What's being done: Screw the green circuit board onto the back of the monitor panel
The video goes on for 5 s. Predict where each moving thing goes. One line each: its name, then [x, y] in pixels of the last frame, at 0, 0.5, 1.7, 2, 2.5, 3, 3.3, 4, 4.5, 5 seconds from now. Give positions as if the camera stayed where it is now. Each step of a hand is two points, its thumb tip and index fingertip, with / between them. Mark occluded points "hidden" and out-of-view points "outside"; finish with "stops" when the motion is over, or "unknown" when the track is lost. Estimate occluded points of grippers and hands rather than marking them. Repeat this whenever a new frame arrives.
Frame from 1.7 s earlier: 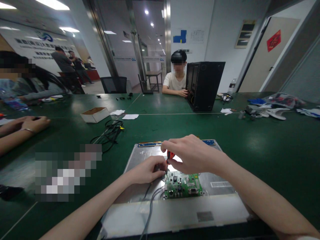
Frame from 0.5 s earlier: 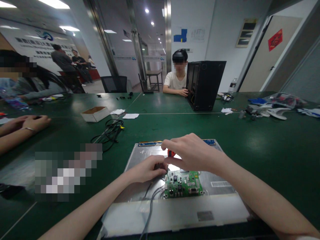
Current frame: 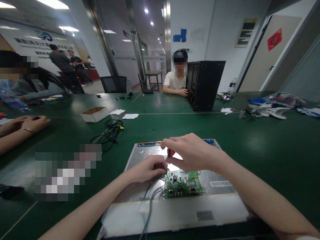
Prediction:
orange and black screwdriver: [170, 154] [169, 154] [169, 153] [170, 151] [171, 150] [170, 152] [170, 153] [174, 146] [179, 142] [181, 140]
left hand: [165, 173]/[166, 173] [165, 172]/[167, 172] [166, 173]/[167, 174] [166, 172]/[167, 175] [166, 173]/[168, 174] [166, 173]/[167, 173] [166, 173]/[167, 173] [165, 174]/[167, 172] [165, 160]/[168, 159] [163, 160]/[165, 163]
right hand: [168, 158]/[165, 152] [166, 159]/[162, 151] [165, 156]/[163, 149] [165, 156]/[164, 148] [167, 155]/[164, 147] [166, 158]/[164, 150] [166, 159]/[165, 150] [172, 152]/[166, 143] [175, 146]/[172, 138] [176, 146]/[173, 136]

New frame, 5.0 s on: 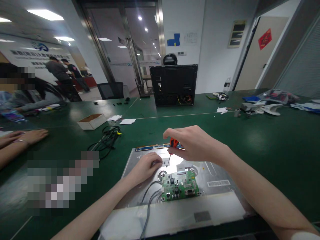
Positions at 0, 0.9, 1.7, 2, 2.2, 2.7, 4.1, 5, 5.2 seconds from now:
orange and black screwdriver: [174, 143] [175, 152] [172, 163] [163, 184] [161, 186] [160, 186] [161, 184] [160, 183] [159, 186]
left hand: [160, 164]/[162, 166] [157, 202]/[163, 203] [158, 203]/[164, 203] [157, 204]/[164, 200] [157, 203]/[164, 201] [157, 202]/[164, 200] stops
right hand: [169, 150]/[166, 140] [172, 160]/[164, 149] [169, 171]/[162, 164] [161, 195]/[154, 187] [160, 195]/[154, 188] [158, 192]/[155, 187] [156, 192]/[155, 184] [159, 187]/[155, 181] [164, 188]/[156, 186]

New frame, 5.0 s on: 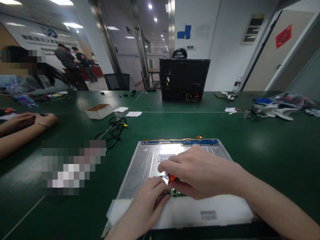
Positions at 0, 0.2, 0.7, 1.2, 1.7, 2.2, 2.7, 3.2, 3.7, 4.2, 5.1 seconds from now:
right hand: [172, 183]/[167, 177] [177, 184]/[168, 181] [174, 188]/[170, 185] [174, 188]/[169, 184] [173, 188]/[169, 182] [172, 186]/[171, 180] [171, 187]/[172, 181] [178, 188]/[173, 182] [172, 185]/[172, 180] [179, 186]/[173, 182] [177, 181]/[173, 175]

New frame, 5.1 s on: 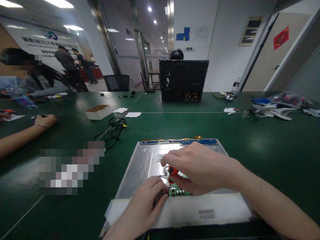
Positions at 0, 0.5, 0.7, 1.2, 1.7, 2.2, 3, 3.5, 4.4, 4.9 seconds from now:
right hand: [175, 178]/[170, 173] [176, 178]/[166, 169] [181, 176]/[168, 169] [172, 178]/[172, 172] [174, 179]/[173, 176] [177, 183]/[171, 179] [172, 181]/[172, 177] stops

